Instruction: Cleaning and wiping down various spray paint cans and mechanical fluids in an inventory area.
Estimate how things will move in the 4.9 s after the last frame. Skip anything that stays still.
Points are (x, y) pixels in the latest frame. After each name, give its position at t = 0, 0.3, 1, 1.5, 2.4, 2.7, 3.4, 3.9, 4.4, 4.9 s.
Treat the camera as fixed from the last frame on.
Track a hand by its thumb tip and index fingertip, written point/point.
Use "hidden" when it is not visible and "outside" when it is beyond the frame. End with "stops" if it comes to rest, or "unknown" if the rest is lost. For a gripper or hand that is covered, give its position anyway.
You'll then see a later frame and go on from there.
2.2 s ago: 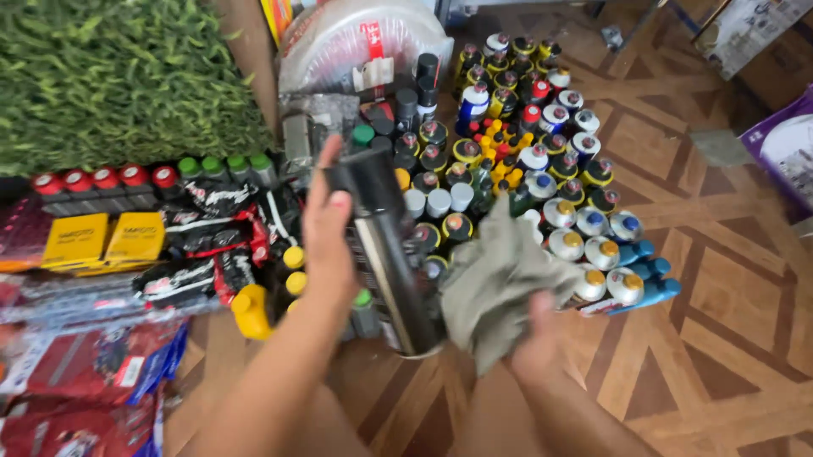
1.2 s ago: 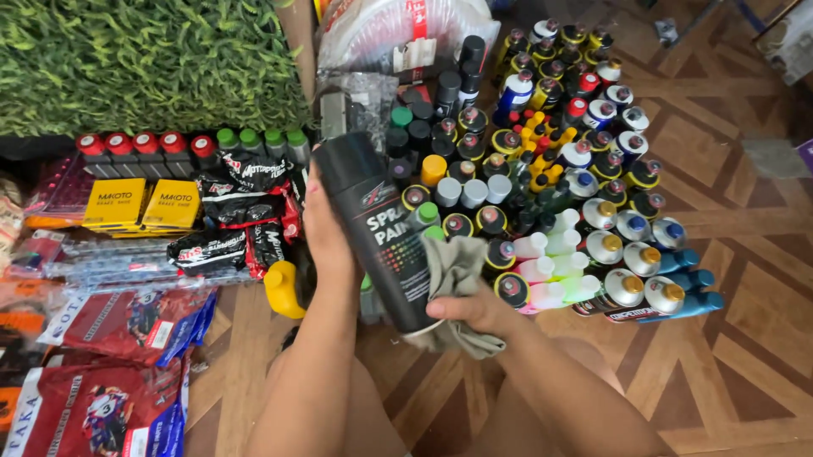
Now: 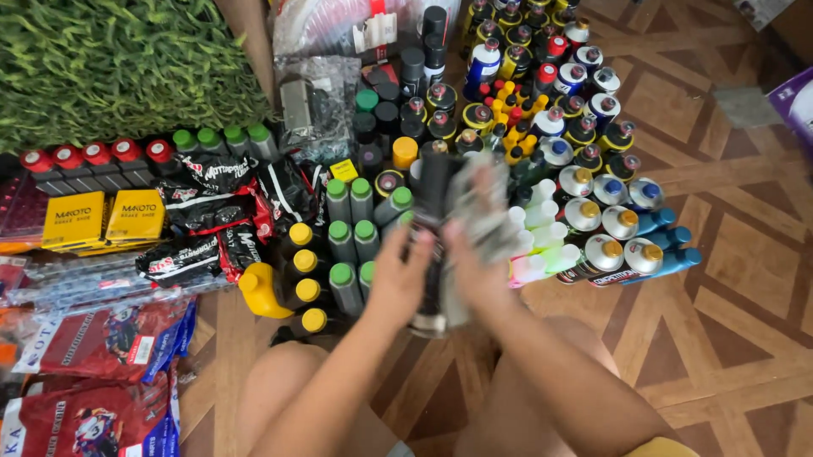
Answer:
black spray paint can: (432, 248) (412, 226) (371, 204) (417, 255) (400, 263) (404, 264) (350, 229) (344, 215) (283, 231) (305, 239)
grey-green wiping cloth: (480, 222) (464, 243) (414, 279) (472, 248) (443, 255) (448, 249) (432, 284) (466, 239) (422, 282) (415, 292)
left hand: (421, 233)/(416, 224) (400, 222)/(412, 227) (336, 222)/(319, 178) (381, 240)/(396, 208) (387, 230)/(370, 202) (371, 235)/(373, 208) (332, 264)/(301, 196) (286, 245)/(300, 202) (195, 277)/(210, 208) (205, 259)/(267, 190)
right hand: (453, 225)/(479, 178) (440, 248)/(444, 235) (404, 300)/(416, 224) (462, 221)/(444, 230) (404, 272)/(430, 208) (439, 236)/(431, 234) (418, 254)/(400, 252) (431, 250)/(449, 218) (408, 271)/(397, 263) (408, 277)/(384, 286)

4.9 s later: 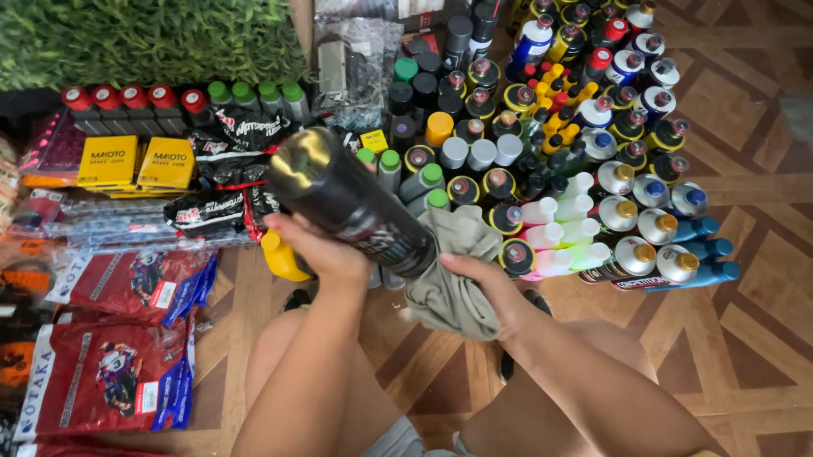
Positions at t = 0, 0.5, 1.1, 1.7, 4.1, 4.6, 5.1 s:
black spray paint can: (353, 206) (381, 201) (402, 227) (516, 172) (433, 104) stops
grey-green wiping cloth: (455, 273) (442, 266) (468, 284) (532, 267) hidden hidden (596, 325)
white and green CVT cleaner can with black cap: (401, 95) (401, 95) (401, 95) (401, 95) (401, 95) (408, 97) (409, 67)
left hand: (256, 213)/(321, 152) (301, 189)/(368, 158) (363, 217)/(404, 205) (478, 223)/(422, 78) (414, 138)/(428, 111) (395, 127)/(402, 93) (403, 87)/(379, 60)
right hand: (450, 257)/(422, 263) (425, 303)/(441, 221) (441, 303)/(454, 246) (531, 235)/(512, 223) unknown

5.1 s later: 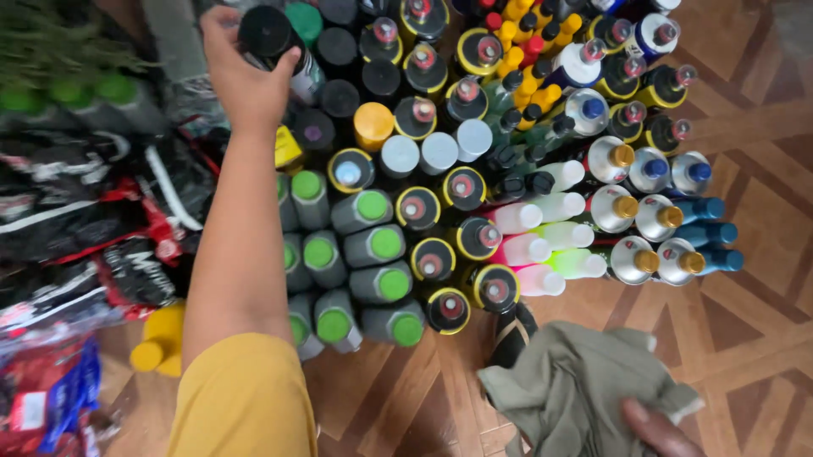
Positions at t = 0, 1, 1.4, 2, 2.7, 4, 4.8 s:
grey-green wiping cloth: (584, 387) outside (363, 405) (413, 380) (452, 318) (433, 446) (424, 377)
white and green CVT cleaner can with black cap: (282, 53) outside outside outside outside outside (300, 371)
left hand: (295, 58)/(240, 21) (461, 428)/(430, 301) (219, 357)/(212, 249) (42, 295)/(144, 207) (9, 352)/(182, 277) (72, 369)/(248, 285) (234, 279)/(314, 203)
right hand: (641, 404)/(601, 356) outside/(571, 396) (375, 407)/(381, 361) (405, 375)/(346, 344) (442, 340)/(423, 281) (452, 407)/(479, 368) (428, 421)/(467, 389)

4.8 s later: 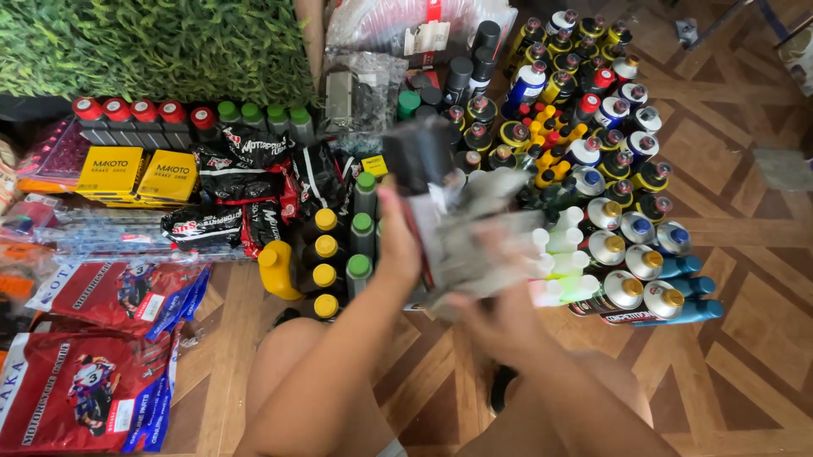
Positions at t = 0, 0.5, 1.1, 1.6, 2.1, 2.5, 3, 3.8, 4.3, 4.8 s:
grey-green wiping cloth: (480, 239) (538, 225) (509, 273) (510, 260) (491, 281) (576, 234) (450, 265) (494, 276) (487, 265) (539, 228)
white and green CVT cleaner can with black cap: (426, 203) (488, 255) (457, 188) (429, 204) (490, 244) (497, 286) (407, 194) (421, 201) (425, 222) (481, 314)
left hand: (381, 188)/(424, 166) (468, 226)/(468, 199) (381, 174)/(443, 170) (375, 179)/(444, 174) (447, 212)/(482, 203) (495, 242)/(499, 225) (376, 181)/(414, 183) (351, 191)/(406, 165) (396, 211)/(424, 203) (509, 278)/(494, 257)
right hand: (476, 285)/(505, 231) (510, 250)/(545, 201) (494, 276)/(469, 241) (518, 266)/(525, 244) (494, 284)/(497, 248) (552, 245)/(580, 203) (438, 300)/(472, 225) (502, 267)/(466, 255) (473, 285)/(487, 248) (526, 256)/(545, 232)

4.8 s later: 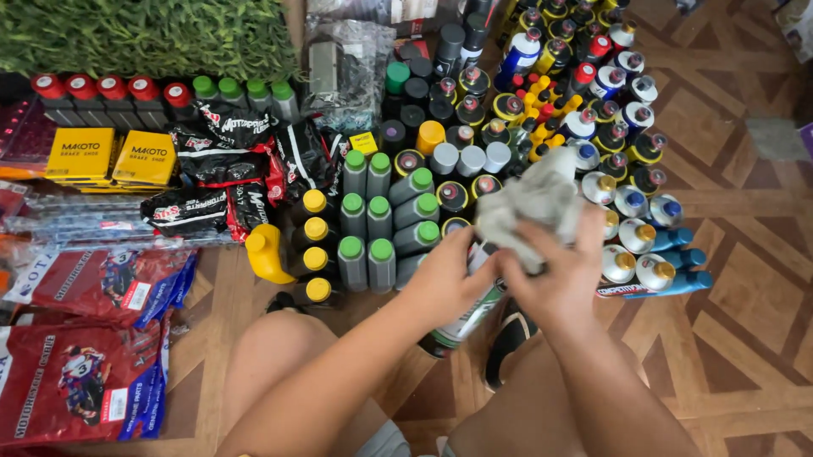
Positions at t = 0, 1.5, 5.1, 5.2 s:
grey-green wiping cloth: (533, 209) (523, 248) hidden hidden
white and green CVT cleaner can with black cap: (473, 298) (481, 181) (386, 97) (386, 97)
white and green CVT cleaner can with red straw: (440, 112) hidden (453, 73) (462, 43)
left hand: (502, 261)/(486, 239) (485, 203)/(444, 121) (458, 71)/(455, 32) (462, 49)/(451, 4)
right hand: (519, 239)/(540, 213) (524, 217)/(488, 209) unknown

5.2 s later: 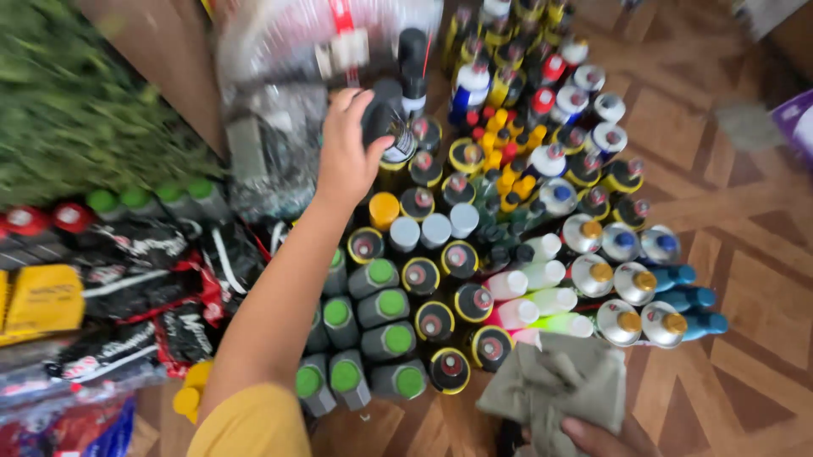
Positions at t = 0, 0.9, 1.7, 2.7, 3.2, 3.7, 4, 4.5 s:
grey-green wiping cloth: hidden (433, 349) (457, 355) (468, 340) (402, 372) (499, 291) (369, 416) (424, 383)
white and green CVT cleaner can with red straw: (389, 133) outside (374, 306) (427, 376) (336, 306) (419, 367) (290, 323) (310, 356)
left hand: (391, 138)/(365, 96) (366, 377)/(365, 355) (303, 307)/(380, 270) (404, 350)/(405, 296) (284, 298)/(347, 285) (384, 341)/(405, 325) (215, 321)/(290, 288) (208, 338)/(328, 287)

